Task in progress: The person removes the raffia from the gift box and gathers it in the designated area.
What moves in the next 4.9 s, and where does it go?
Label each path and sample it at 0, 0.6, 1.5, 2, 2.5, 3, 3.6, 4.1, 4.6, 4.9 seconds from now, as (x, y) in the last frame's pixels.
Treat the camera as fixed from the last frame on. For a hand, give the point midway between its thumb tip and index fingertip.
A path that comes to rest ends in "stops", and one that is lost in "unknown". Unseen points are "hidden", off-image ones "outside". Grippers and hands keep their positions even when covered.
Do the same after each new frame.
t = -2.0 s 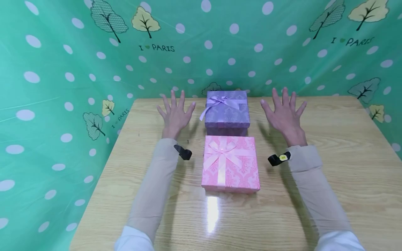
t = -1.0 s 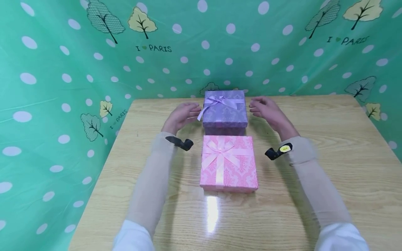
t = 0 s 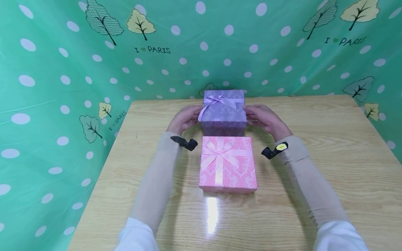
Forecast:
purple gift box lid: (224, 107) (224, 100) (217, 86) (215, 89) (206, 91) (191, 96) (173, 102) (167, 107) (165, 114) (166, 117)
left hand: (203, 107) (201, 99) (193, 87) (187, 80) (178, 82) (166, 91) (149, 100) (145, 106) (142, 114) (143, 117)
right hand: (241, 108) (243, 100) (241, 86) (240, 85) (231, 85) (213, 90) (193, 97) (184, 101) (179, 110) (180, 115)

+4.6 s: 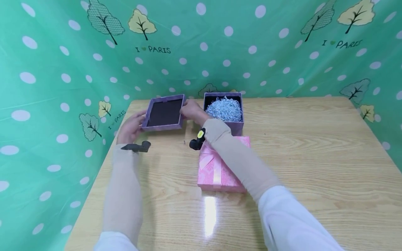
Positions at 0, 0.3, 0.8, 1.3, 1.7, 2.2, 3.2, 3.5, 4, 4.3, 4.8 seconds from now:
bunch of light blue raffia: (224, 110) (224, 110) (224, 110) (224, 110) (224, 110) (224, 110) (224, 110) (219, 109) (214, 108) stops
left hand: (142, 113) (143, 116) (143, 118) (142, 116) (145, 104) (167, 96) (201, 107) (200, 109) stops
right hand: (178, 110) (180, 115) (181, 116) (178, 112) (174, 95) (189, 86) (214, 96) (213, 103) (213, 109) stops

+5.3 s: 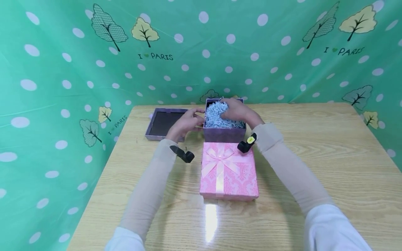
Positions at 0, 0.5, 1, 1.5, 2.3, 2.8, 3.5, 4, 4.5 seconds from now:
bunch of light blue raffia: (220, 116) (223, 110) (231, 100) (255, 97) (282, 114) (289, 123) (289, 126) (295, 128) (295, 128)
right hand: (218, 109) (224, 97) (233, 87) (259, 81) (288, 101) (294, 112) (290, 114) (296, 101) (282, 107)

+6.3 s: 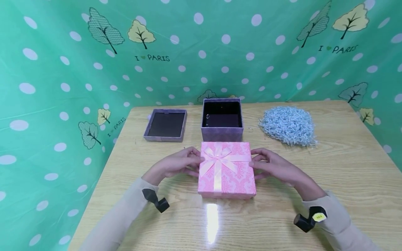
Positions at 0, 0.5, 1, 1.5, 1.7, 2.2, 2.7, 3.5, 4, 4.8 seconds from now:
pink gift box lid: (227, 168) (227, 167) (228, 159) (229, 141) (229, 136) (229, 119) (225, 112) (211, 114) (192, 118) (170, 130)
left hand: (200, 160) (200, 158) (199, 151) (201, 137) (201, 131) (197, 119) (191, 109) (179, 112) (161, 115) (137, 130)
right hand: (248, 158) (249, 157) (251, 149) (254, 133) (255, 129) (256, 120) (255, 113) (237, 113) (218, 120) (194, 134)

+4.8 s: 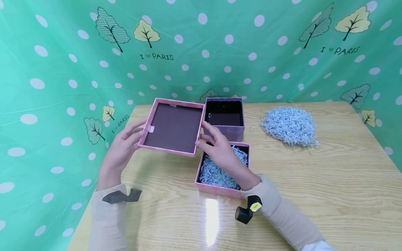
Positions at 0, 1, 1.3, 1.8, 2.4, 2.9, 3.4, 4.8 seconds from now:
pink gift box lid: (173, 127) (156, 149) (153, 154) (152, 162) (153, 164) (153, 164) (151, 162) (151, 162)
left hand: (142, 126) (125, 150) (126, 156) (126, 165) (127, 166) (127, 168) (133, 148) (201, 147)
right hand: (196, 131) (175, 154) (169, 158) (168, 163) (168, 165) (163, 166) (157, 157) (220, 150)

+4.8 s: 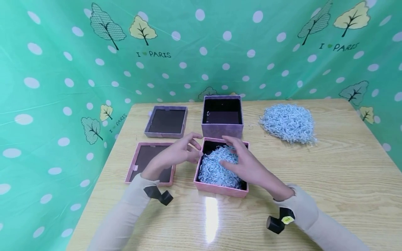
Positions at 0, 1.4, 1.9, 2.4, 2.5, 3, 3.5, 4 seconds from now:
bunch of light blue raffia: (219, 168) (216, 167) (216, 168) (216, 163) (216, 161) (224, 150) (250, 137) (281, 139)
right hand: (219, 149) (212, 164) (213, 164) (215, 156) (216, 154) (229, 141) (258, 128) (290, 127)

